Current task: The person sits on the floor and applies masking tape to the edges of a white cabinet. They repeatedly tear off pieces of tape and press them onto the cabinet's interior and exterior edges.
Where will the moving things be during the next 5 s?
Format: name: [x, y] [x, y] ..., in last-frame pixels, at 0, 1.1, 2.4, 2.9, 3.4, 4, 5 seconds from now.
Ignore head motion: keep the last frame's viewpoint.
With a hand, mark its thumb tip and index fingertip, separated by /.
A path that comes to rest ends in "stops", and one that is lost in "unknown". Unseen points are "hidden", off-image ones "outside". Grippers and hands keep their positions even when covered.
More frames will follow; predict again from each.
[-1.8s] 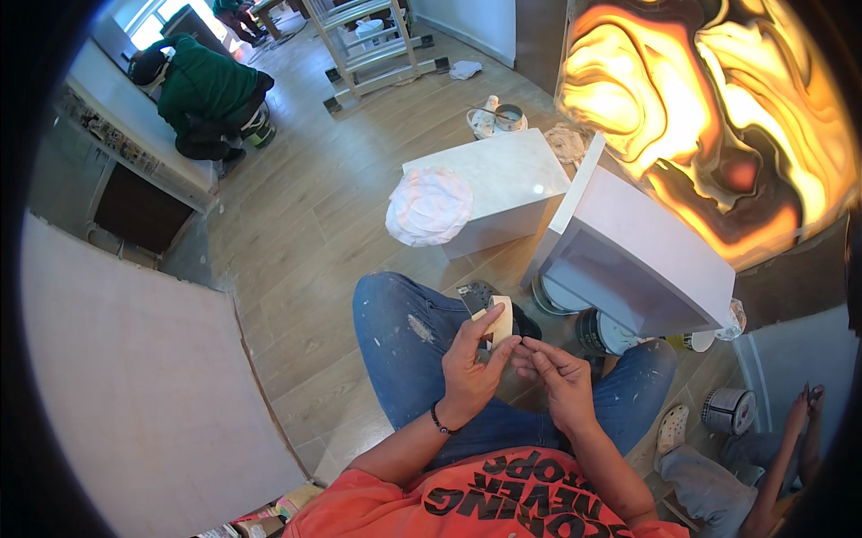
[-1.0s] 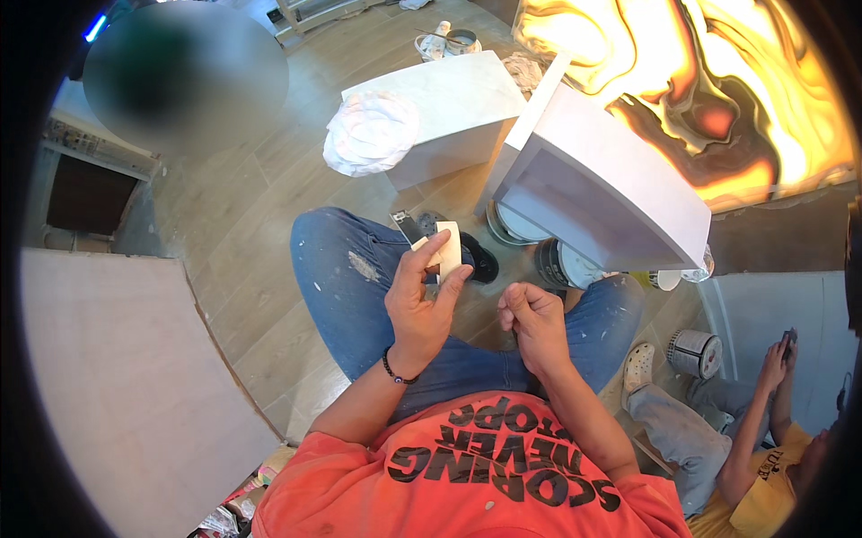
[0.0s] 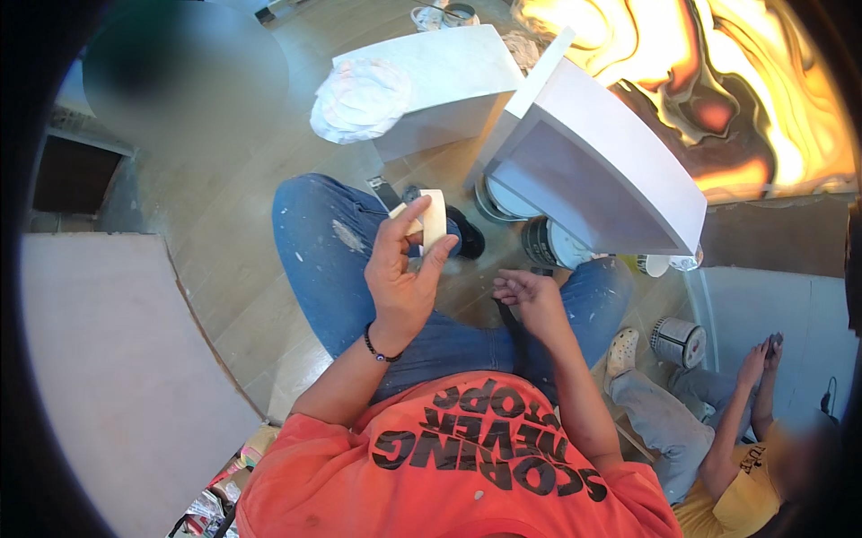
roll of masking tape: [431, 221] [459, 225] [449, 241] [458, 232] [457, 238] [459, 231] [476, 236]
small blade with cream handle: [389, 199] [412, 198] [420, 210] [422, 199] [427, 205] [420, 193] [330, 81]
left hand: [449, 243]/[420, 202] [458, 261]/[443, 206] [452, 271]/[451, 219] [457, 261]/[449, 207] [454, 265]/[455, 213] [458, 260]/[447, 205] [325, 98]/[327, 90]
right hand: [508, 283]/[499, 273] [473, 252]/[474, 237] [469, 262]/[477, 250] [478, 254]/[481, 244] [474, 255]/[480, 244] [477, 256]/[483, 239] [514, 243]/[522, 239]

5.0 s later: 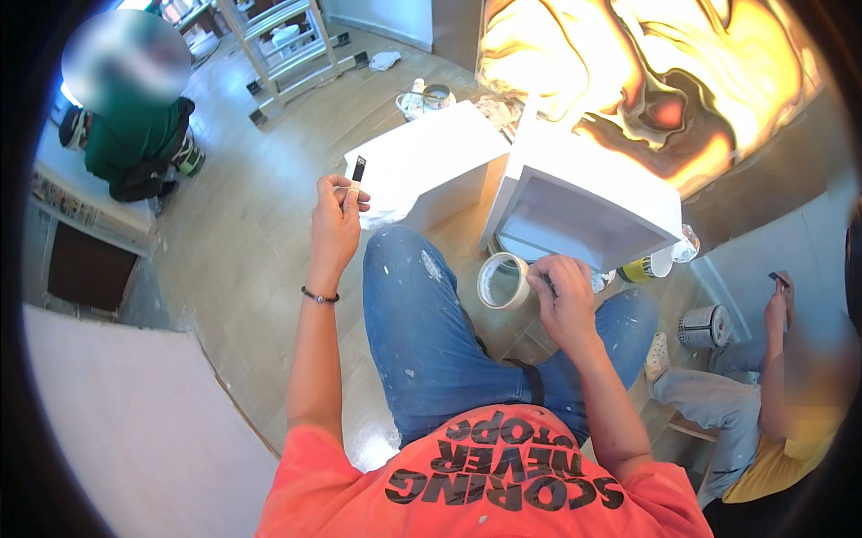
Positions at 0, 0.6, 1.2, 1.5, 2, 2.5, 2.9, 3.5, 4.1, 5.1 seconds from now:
roll of masking tape: [504, 281] [545, 294] [549, 282] [559, 287] [543, 251] [553, 252] stops
small blade with cream handle: [357, 176] [404, 168] [422, 170] [422, 170] [422, 170] hidden hidden hidden hidden hidden
left hand: [356, 191]/[356, 184] [384, 158]/[385, 155] [545, 309]/[543, 294] [563, 289]/[560, 273] [576, 246]/[559, 245] [585, 255]/[569, 250] [588, 260]/[573, 249] [587, 263]/[577, 250] stops
right hand: [535, 279]/[540, 274] [570, 300]/[576, 294] [572, 291]/[575, 290] [594, 299]/[596, 299] [600, 280]/[609, 279] [581, 278]/[583, 279] [584, 274]/[583, 273] [589, 275]/[585, 272] stops

